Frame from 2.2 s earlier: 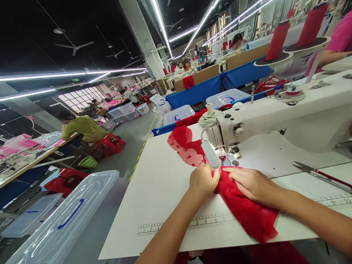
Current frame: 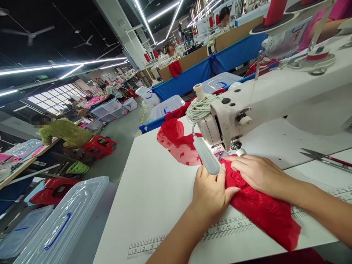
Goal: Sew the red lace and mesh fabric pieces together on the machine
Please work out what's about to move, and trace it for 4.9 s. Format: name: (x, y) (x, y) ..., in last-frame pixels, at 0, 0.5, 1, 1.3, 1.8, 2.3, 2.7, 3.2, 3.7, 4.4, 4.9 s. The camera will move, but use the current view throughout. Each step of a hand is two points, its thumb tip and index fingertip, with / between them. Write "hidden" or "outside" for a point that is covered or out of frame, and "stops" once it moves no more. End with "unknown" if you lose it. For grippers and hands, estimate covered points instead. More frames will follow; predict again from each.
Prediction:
red lace and mesh fabric piece: (259, 205) (258, 203) (257, 206) (258, 206) (255, 207) (255, 208) (256, 206) (255, 202) (258, 202) (259, 203) (252, 197)
left hand: (242, 188)/(225, 165) (240, 189)/(224, 163) (233, 185)/(222, 187) (244, 194)/(228, 169) (239, 196)/(223, 175) (244, 200)/(231, 171) (240, 194)/(228, 169) (241, 194)/(226, 167) (250, 201)/(232, 173) (252, 215)/(232, 174) (245, 201)/(227, 168)
right hand: (242, 166)/(229, 168) (239, 166)/(230, 170) (244, 176)/(232, 177) (243, 177)/(233, 179) (242, 178)/(230, 182) (247, 175)/(240, 182) (246, 172)/(240, 180) (245, 169)/(239, 176) (240, 175)/(230, 177) (244, 173)/(232, 174) (242, 167)/(230, 170)

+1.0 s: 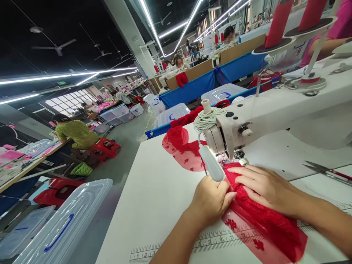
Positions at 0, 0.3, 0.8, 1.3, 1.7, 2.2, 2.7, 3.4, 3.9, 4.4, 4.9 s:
red lace and mesh fabric piece: (261, 216) (262, 217) (259, 218) (259, 218) (260, 216) (259, 213) (261, 212) (262, 213) (256, 208) (258, 205) (258, 205)
left hand: (236, 193)/(226, 195) (247, 203)/(232, 178) (243, 205)/(227, 183) (247, 210)/(234, 180) (243, 204)/(232, 177) (244, 203)/(230, 176) (253, 210)/(236, 181) (255, 224)/(235, 182) (249, 210)/(231, 177) (243, 197)/(232, 191) (250, 207)/(234, 180)
right hand: (247, 185)/(236, 186) (246, 187)/(236, 188) (245, 188)/(234, 191) (250, 185)/(243, 191) (250, 182)/(244, 189) (249, 178)/(243, 185) (243, 184)/(234, 186) (248, 182)/(236, 183) (246, 176)/(234, 179) (241, 179)/(229, 177) (245, 180)/(235, 183)

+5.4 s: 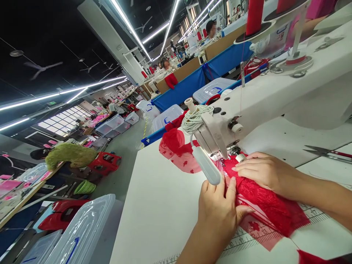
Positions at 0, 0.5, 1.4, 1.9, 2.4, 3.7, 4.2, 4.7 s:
red lace and mesh fabric piece: (262, 202) (257, 197) (251, 193) (245, 188) (241, 187) (246, 167) stops
left hand: (258, 208)/(234, 178) (252, 201)/(230, 173) (246, 226)/(248, 233) (248, 214)/(248, 222) (260, 219)/(253, 223) (224, 172)/(226, 179) (237, 179)/(227, 179) (227, 180)/(223, 183)
right hand: (248, 173)/(237, 180) (243, 170)/(232, 172) (276, 189)/(264, 196) (272, 195)/(247, 184) (259, 184)/(251, 190) unknown

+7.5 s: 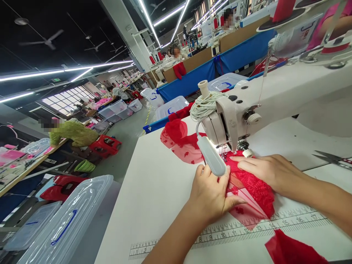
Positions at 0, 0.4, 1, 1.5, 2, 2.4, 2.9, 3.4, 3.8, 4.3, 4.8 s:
red lace and mesh fabric piece: (247, 188) (251, 190) (251, 190) (251, 192) (248, 187) (246, 184) (248, 177) (236, 166) (240, 162) (242, 163) (237, 163)
left hand: (251, 203)/(229, 166) (256, 209)/(232, 179) (255, 206)/(240, 176) (264, 221)/(241, 181) (265, 219)/(241, 175) (256, 206)/(237, 172) (231, 187)/(242, 194) (221, 166)/(222, 175) (218, 177)/(231, 175) (223, 170)/(230, 171) (217, 164)/(223, 170)
right hand: (244, 172)/(244, 175) (247, 169)/(234, 171) (241, 182)/(253, 183) (243, 178)/(257, 184) (243, 172)/(253, 179) (244, 168)/(252, 178) (248, 179)/(246, 182) (249, 166)/(235, 161) (255, 169)/(246, 174) (253, 173)/(242, 175) (259, 158)/(246, 162)

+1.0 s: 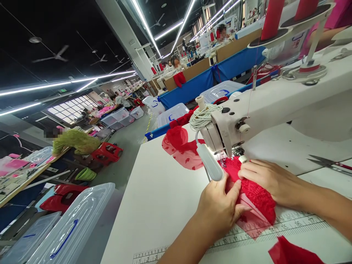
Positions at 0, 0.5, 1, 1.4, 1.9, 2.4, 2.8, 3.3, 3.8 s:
red lace and mesh fabric piece: (250, 194) (250, 197) (247, 192) (246, 189) (247, 182) (235, 171) (238, 167) (240, 168) (235, 168)
left hand: (254, 210)/(240, 181) (263, 225)/(241, 186) (263, 223)/(240, 180) (255, 210)/(236, 177) (231, 192)/(241, 199) (221, 172)/(222, 181) (218, 183)/(230, 180) (222, 175)/(229, 176) (216, 169)/(223, 175)
right hand: (241, 187)/(252, 188) (242, 183)/(255, 189) (242, 177)/(252, 184) (243, 173)/(251, 182) (247, 183)/(245, 186) (247, 171)/(234, 166) (252, 173)/(243, 178) (249, 178)/(240, 180) (255, 163)/(244, 168)

